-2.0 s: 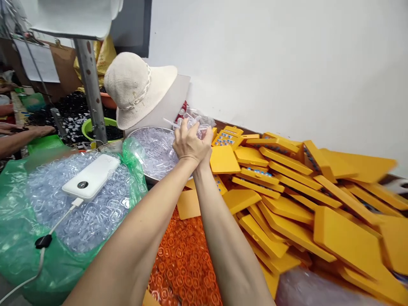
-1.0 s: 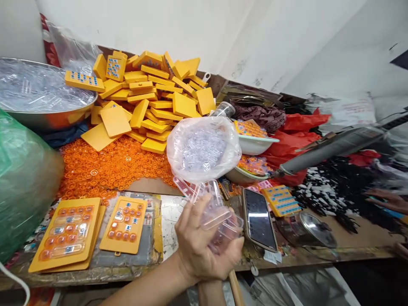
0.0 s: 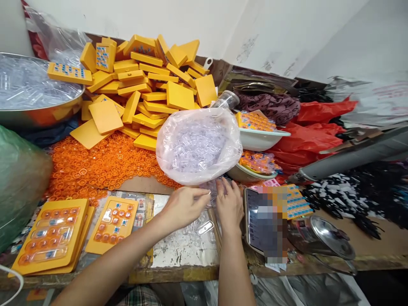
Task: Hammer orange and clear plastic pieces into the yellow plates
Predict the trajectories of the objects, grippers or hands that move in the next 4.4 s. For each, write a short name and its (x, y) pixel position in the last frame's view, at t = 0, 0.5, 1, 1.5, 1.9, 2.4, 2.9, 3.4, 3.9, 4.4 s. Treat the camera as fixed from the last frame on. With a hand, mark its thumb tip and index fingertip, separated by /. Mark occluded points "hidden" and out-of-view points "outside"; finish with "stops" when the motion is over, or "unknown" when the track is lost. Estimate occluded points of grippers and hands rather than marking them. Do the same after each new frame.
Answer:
yellow plate with orange buttons: (113, 225) (116, 222) (144, 227) (144, 229) (143, 233) (146, 236) (144, 231) (143, 234) (143, 233) (143, 229)
left hand: (203, 194)/(211, 192) (122, 234)/(99, 205) (134, 219)/(126, 208) (146, 225)/(142, 205) (143, 222)/(144, 211) (146, 228)/(145, 215) (138, 207)/(141, 206) (141, 228)/(145, 212) (139, 238)/(139, 207) (146, 233)/(138, 205)

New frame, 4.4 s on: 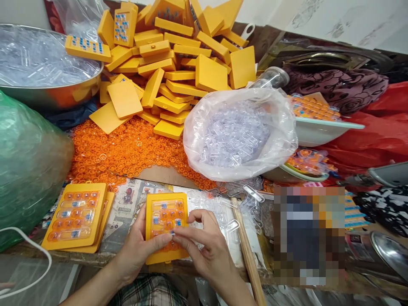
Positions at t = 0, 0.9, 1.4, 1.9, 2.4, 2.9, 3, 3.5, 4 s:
yellow plate with orange buttons: (167, 227) (165, 222) (166, 217) (156, 230) (160, 231) (164, 223) (165, 223) (165, 224) (77, 212)
left hand: (172, 233)/(160, 198) (171, 232)/(159, 205) (171, 219)/(161, 197) (157, 214)/(156, 201) (162, 218)/(160, 204) (174, 224)/(161, 210) (174, 225)/(162, 211) (173, 224)/(161, 214) (74, 202)/(61, 183)
right hand: (178, 234)/(174, 226) (174, 234)/(182, 224) (184, 214)/(190, 201) (217, 146)/(217, 138) (205, 218)/(195, 210) (181, 229)/(180, 224) (180, 229)/(180, 224) (177, 218)/(189, 225) (82, 201)/(105, 180)

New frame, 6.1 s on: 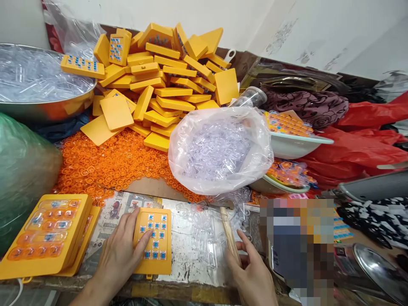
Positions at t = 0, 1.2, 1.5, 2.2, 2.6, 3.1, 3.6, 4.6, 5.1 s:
hammer with wooden handle: (230, 240) (198, 237) (189, 237) (180, 233) (181, 231) (191, 237) (183, 240) (177, 235) (177, 233)
left hand: (145, 227)/(140, 208) (166, 180)/(173, 179) (156, 187)/(160, 186) (163, 216)/(170, 194) (158, 209)/(162, 192) (156, 195)/(163, 197) (151, 210)/(159, 199) (147, 225)/(142, 200) (160, 189)/(165, 191)
right hand: (227, 246)/(235, 230) (198, 255)/(201, 237) (194, 257)/(194, 235) (189, 257)/(184, 231) (191, 256)/(185, 229) (192, 256)/(195, 235) (187, 264)/(188, 242) (184, 259)/(182, 233) (169, 257)/(183, 225)

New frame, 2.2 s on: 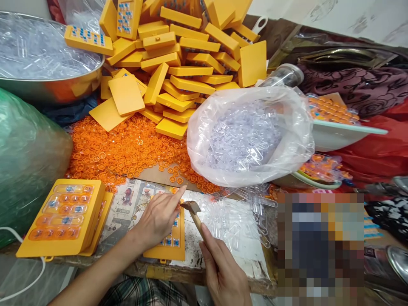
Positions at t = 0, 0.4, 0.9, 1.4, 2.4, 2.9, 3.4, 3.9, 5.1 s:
hammer with wooden handle: (200, 227) (201, 226) (211, 230) (204, 234) (199, 230) (193, 225) (201, 236) (193, 238) (204, 226)
left hand: (177, 207)/(186, 185) (173, 200)/(177, 182) (170, 186)/(177, 187) (166, 200)/(174, 190) (162, 215)/(157, 191) (174, 179)/(179, 181) (173, 218)/(178, 199) (172, 220)/(172, 191) (170, 215)/(177, 208)
right hand: (206, 249)/(202, 224) (209, 249)/(203, 223) (208, 248)/(213, 228) (204, 255)/(206, 235) (201, 251)/(201, 226) (183, 247)/(198, 217) (207, 263)/(205, 240) (206, 267)/(200, 241) (200, 242)/(204, 220)

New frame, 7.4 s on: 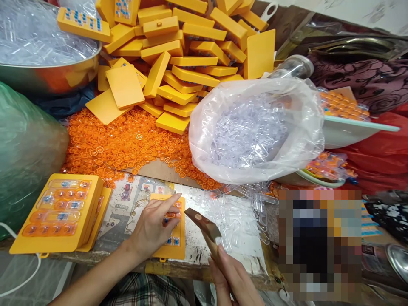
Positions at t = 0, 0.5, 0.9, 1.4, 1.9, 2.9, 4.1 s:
hammer with wooden handle: (212, 244) (198, 234) (211, 235) (203, 242) (188, 242) (198, 243) (187, 240)
left hand: (177, 215)/(180, 193) (174, 213)/(179, 191) (173, 168)/(178, 170) (164, 216)/(177, 200) (162, 221)/(165, 195) (166, 222)/(179, 201) (143, 177)/(149, 174)
right hand: (213, 264)/(214, 243) (208, 259)/(204, 233) (210, 256)/(213, 234) (204, 263)/(207, 241) (201, 269)/(197, 243) (196, 262)/(201, 240) (188, 247)/(200, 223)

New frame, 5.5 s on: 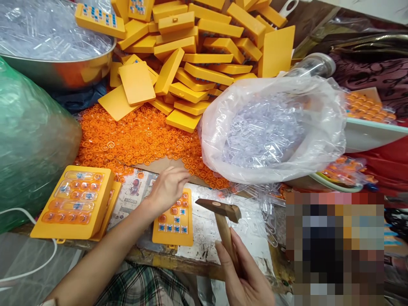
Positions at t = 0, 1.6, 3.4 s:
hammer with wooden handle: (225, 234) (185, 247) (221, 247)
left hand: (184, 179)/(190, 180) (159, 228)/(161, 204) (182, 167)/(187, 167)
right hand: (218, 248)/(228, 230) (199, 273)/(190, 246) (225, 267)/(231, 247)

